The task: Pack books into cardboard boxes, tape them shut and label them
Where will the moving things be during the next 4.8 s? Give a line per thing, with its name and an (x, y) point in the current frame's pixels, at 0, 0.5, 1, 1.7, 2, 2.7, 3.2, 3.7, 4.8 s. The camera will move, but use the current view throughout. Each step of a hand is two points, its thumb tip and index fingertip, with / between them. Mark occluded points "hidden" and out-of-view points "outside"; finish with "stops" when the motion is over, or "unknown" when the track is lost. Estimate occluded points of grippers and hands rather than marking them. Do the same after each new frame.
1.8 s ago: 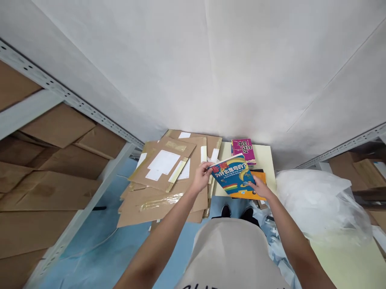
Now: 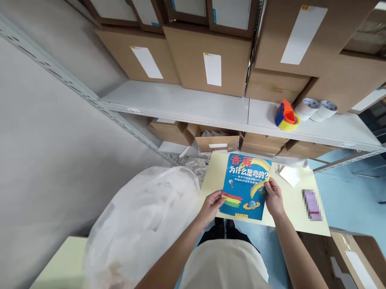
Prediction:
blue children's book: (245, 186) (258, 192) (275, 198) (279, 191) (275, 186) (275, 197) (275, 198) (274, 176) (276, 178)
left hand: (228, 195)/(231, 190) (241, 193)/(244, 191) (253, 195)/(255, 192) (250, 194)/(249, 191) (247, 195)/(245, 191) (245, 202)/(243, 197) (246, 200)/(244, 192) (265, 206)/(259, 186) (250, 184)/(245, 177)
right hand: (266, 180)/(262, 176) (276, 181)/(274, 171) (284, 168)/(281, 166) (286, 169)/(280, 165) (295, 167)/(288, 163) (295, 170)/(290, 165) (291, 171)/(288, 168) (283, 165)/(281, 162) (287, 185)/(278, 179)

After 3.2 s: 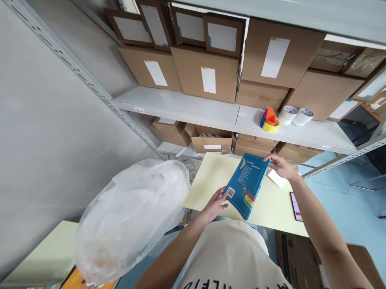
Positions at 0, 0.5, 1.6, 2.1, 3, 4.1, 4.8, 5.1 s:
blue children's book: (246, 185) (247, 165) (249, 173) (233, 176) (214, 178) (213, 169) (214, 165) (214, 165)
left hand: (226, 192)/(227, 188) (242, 198)/(240, 181) (230, 177)/(228, 173) (218, 180)/(218, 175) (199, 185)/(202, 180) (200, 179)/(203, 171) (262, 122)/(262, 121) (270, 119)/(266, 116)
right hand: (264, 164)/(263, 163) (257, 158)/(257, 157) (264, 179)/(259, 177) (247, 180)/(249, 181) (221, 187)/(226, 182) (216, 181)/(221, 176) (277, 123)/(280, 124) (272, 123)/(275, 119)

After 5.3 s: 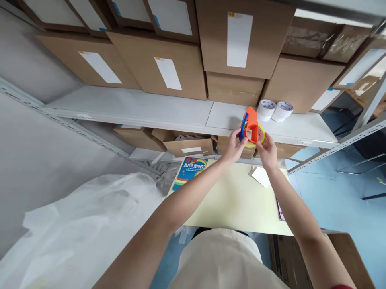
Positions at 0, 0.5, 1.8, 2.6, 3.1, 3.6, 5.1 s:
orange and blue tape dispenser: (252, 128) (259, 192) (260, 196) stops
white foam wrapping sheet: hidden hidden hidden outside outside hidden (202, 205)
left hand: (248, 137)/(243, 129) (258, 207)/(251, 191) (215, 228)/(212, 207) (42, 259)/(17, 249) (19, 261)/outside outside (202, 214)/(190, 200)
right hand: (256, 140)/(262, 131) (263, 203)/(266, 194) (245, 209)/(257, 193) (64, 217)/(74, 215) (26, 225)/(27, 225) outside (224, 216)/(227, 201)

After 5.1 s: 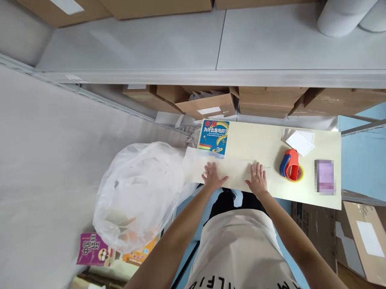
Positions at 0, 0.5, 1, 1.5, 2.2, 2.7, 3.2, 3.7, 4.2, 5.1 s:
blue children's book: (213, 137) (213, 137) (214, 137) (215, 138) (229, 133) (253, 174) (252, 174) (253, 176) (271, 180) (243, 169)
white foam wrapping sheet: (226, 170) (228, 170) (216, 169) (216, 169) (216, 169) (216, 169) (215, 171) (215, 171) (233, 172) (228, 170)
left hand: (227, 176)/(214, 163) (230, 179)/(213, 167) (212, 151)/(205, 143) unknown
right hand: (248, 180)/(251, 166) (251, 178)/(253, 163) (231, 150)/(235, 151) (221, 148)/(224, 143) (236, 146)/(243, 138) (265, 183)/(264, 179) (264, 186)/(267, 178) (261, 181)/(264, 178) (277, 186)/(280, 184) (234, 186)/(237, 173)

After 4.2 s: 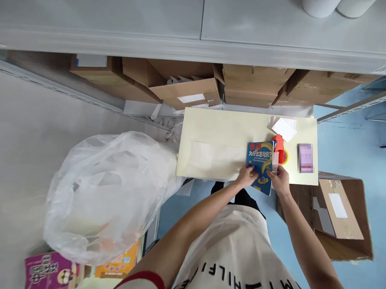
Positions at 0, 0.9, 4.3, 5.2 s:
blue children's book: (260, 165) (232, 158) (199, 130) (202, 128)
white foam wrapping sheet: (223, 159) (217, 159) (198, 132) (202, 131)
left hand: (258, 175)/(257, 166) (216, 158)/(217, 159) (189, 141)/(189, 139) (198, 176)/(192, 167)
right hand: (266, 170)/(269, 168) (224, 175)/(226, 163) (212, 145)/(212, 139) (223, 171)/(223, 166)

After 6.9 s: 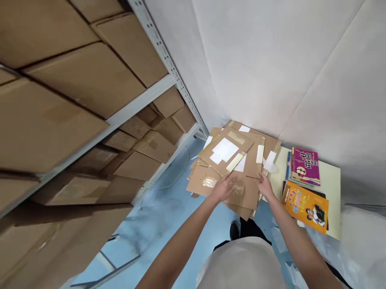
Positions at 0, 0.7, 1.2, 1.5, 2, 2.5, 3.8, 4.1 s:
large flattened cardboard box with white labels: (246, 173) (246, 165) (251, 171) (255, 192) (293, 231) outside hidden hidden
left hand: (233, 186)/(233, 176) (234, 163)/(226, 155) (229, 157)/(221, 152) (232, 170)/(226, 161) (264, 170)/(261, 172) outside unknown
right hand: (254, 178)/(255, 172) (254, 165)/(252, 167) (271, 173)/(269, 171) (289, 205)/(288, 197) outside unknown

